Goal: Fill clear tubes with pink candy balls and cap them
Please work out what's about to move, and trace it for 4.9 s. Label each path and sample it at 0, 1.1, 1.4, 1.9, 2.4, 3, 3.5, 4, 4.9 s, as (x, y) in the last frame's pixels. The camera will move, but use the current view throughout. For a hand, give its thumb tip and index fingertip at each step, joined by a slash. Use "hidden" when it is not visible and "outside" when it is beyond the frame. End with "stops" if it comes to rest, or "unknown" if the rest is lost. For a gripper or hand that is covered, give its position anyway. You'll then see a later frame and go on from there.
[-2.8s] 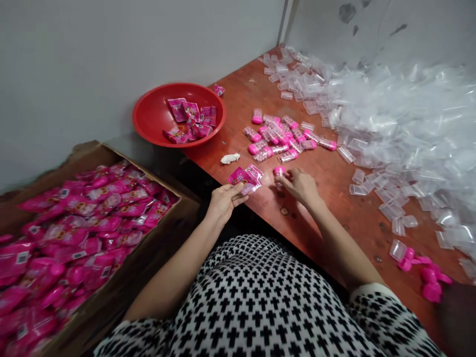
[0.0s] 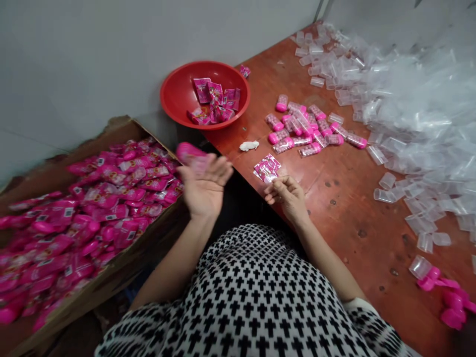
pink-capped candy tube: (309, 150) (309, 150) (309, 150) (315, 154) (278, 180) (282, 179) (284, 177) (280, 180) hidden
pink printed label sleeve: (268, 168) (274, 163) (271, 174) (265, 172) (272, 166) (279, 164) (280, 163) (276, 170) hidden
right hand: (275, 182)/(275, 184) (279, 165)/(284, 160) (290, 154)/(293, 157) (303, 158)/(313, 155) (275, 187)/(277, 183) (280, 187)/(280, 185) (282, 183)/(282, 184) (286, 185)/(290, 185) (272, 175)/(272, 179)

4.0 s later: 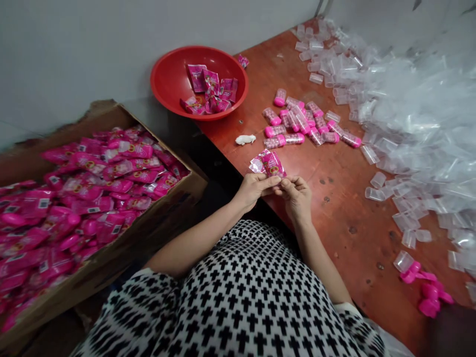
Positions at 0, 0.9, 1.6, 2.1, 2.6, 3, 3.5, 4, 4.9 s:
pink-capped candy tube: (274, 142) (274, 142) (274, 142) (274, 142) (279, 136) (265, 171) (270, 172) (270, 173) (275, 174)
pink printed label sleeve: hidden (261, 161) (273, 159) (259, 168) (243, 166) (262, 159) (264, 151) (265, 151) (268, 155)
left hand: (282, 177)/(279, 181) (249, 165)/(246, 151) (266, 166)/(267, 158) (261, 169)/(259, 173) (239, 156)/(240, 160) (253, 155)/(254, 159) (271, 160)/(268, 165) (275, 163)/(270, 172) (280, 169)/(275, 176)
right hand: (282, 180)/(286, 181) (268, 170)/(268, 175) (272, 160)/(279, 154) (267, 141)/(275, 148) (276, 145)/(280, 143) (264, 182)/(264, 180) (267, 183)/(268, 184) (268, 182)/(267, 184) (274, 181)/(271, 187)

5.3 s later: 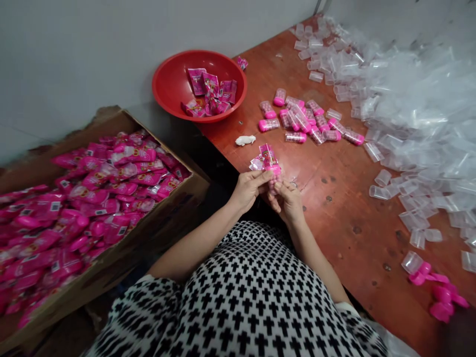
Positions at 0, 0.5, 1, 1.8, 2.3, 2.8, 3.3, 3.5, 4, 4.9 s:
pink printed label sleeve: (268, 156) (266, 160) (271, 156) (275, 159) (274, 159) (274, 160) (265, 159) (267, 162) (266, 167) (265, 167)
left hand: (273, 171)/(273, 179) (274, 167)/(276, 175) (272, 165)/(269, 166) (267, 171)/(271, 174) (266, 173)/(269, 179) (268, 184)/(269, 185) (269, 168)/(268, 179) (271, 172)/(269, 182) (271, 183)/(269, 196) (267, 176)/(269, 187)

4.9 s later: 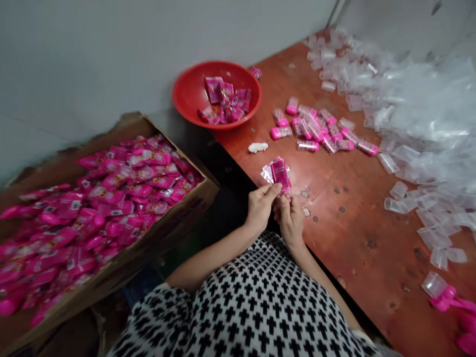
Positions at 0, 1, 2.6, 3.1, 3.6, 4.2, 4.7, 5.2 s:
pink-capped candy tube: (283, 188) (278, 190) (278, 197) (284, 195) (282, 193) (280, 192) (277, 189) hidden
pink printed label sleeve: (280, 174) (275, 175) (275, 183) (283, 181) (280, 176) (278, 182) (275, 181) hidden
left hand: (283, 184)/(283, 194) (280, 186)/(281, 195) (279, 190)/(288, 191) (281, 195)/(290, 191) (279, 184)/(279, 186) (284, 189)/(279, 196) (279, 188)/(275, 194) (205, 173)/(213, 161)
right hand: (282, 197)/(279, 197) (280, 197)/(274, 204) (283, 201)/(276, 207) (292, 192)/(283, 206) (278, 201)/(274, 199) (281, 197)/(276, 204) (281, 196)/(281, 199) (284, 187)/(282, 191)

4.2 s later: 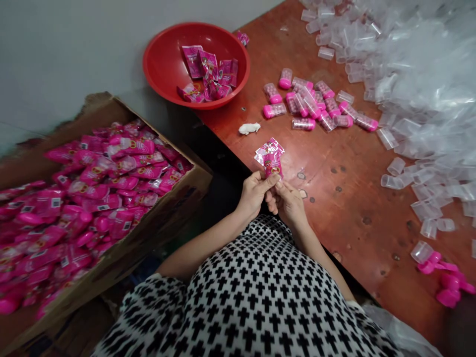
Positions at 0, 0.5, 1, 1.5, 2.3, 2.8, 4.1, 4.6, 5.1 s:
pink-capped candy tube: (303, 124) (303, 124) (303, 124) (303, 124) (303, 124) (319, 131) (285, 170) stops
pink printed label sleeve: hidden hidden (268, 152) (273, 148) (272, 155) (264, 162) (276, 155) (281, 150) (283, 147)
left hand: (278, 172)/(274, 180) (273, 172)/(269, 178) (189, 160)/(199, 146) (268, 152)/(271, 148) (277, 159)/(272, 166) (266, 154)/(262, 160) (273, 147)/(273, 153) (287, 156)/(282, 161) (293, 162)/(288, 167)
right hand: (276, 182)/(271, 190) (275, 180)/(276, 184) (279, 170)/(277, 175) (283, 162)/(282, 169) (282, 131)/(285, 130) (318, 135)/(322, 133) (286, 172)/(284, 167) (285, 173)/(286, 167) (289, 173)/(294, 170)

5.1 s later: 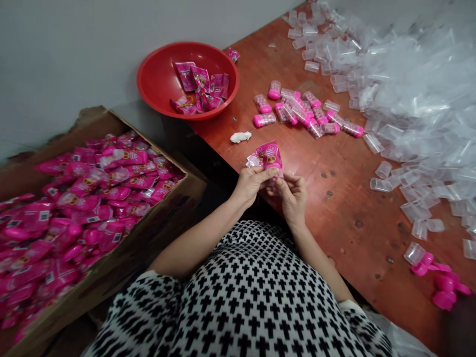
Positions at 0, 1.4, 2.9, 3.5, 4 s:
pink-capped candy tube: (274, 175) (264, 178) (265, 179) (272, 177) (272, 176)
pink printed label sleeve: (269, 156) (252, 158) (258, 158) (265, 158) (267, 157)
left hand: (279, 170)/(276, 174) (266, 165)/(271, 172) (263, 170)/(281, 173) (271, 179)/(274, 186) (263, 176)/(264, 172)
right hand: (278, 179)/(283, 177) (271, 185)/(270, 183) (272, 183)/(268, 193) (278, 181)/(273, 188) (279, 182)/(273, 189)

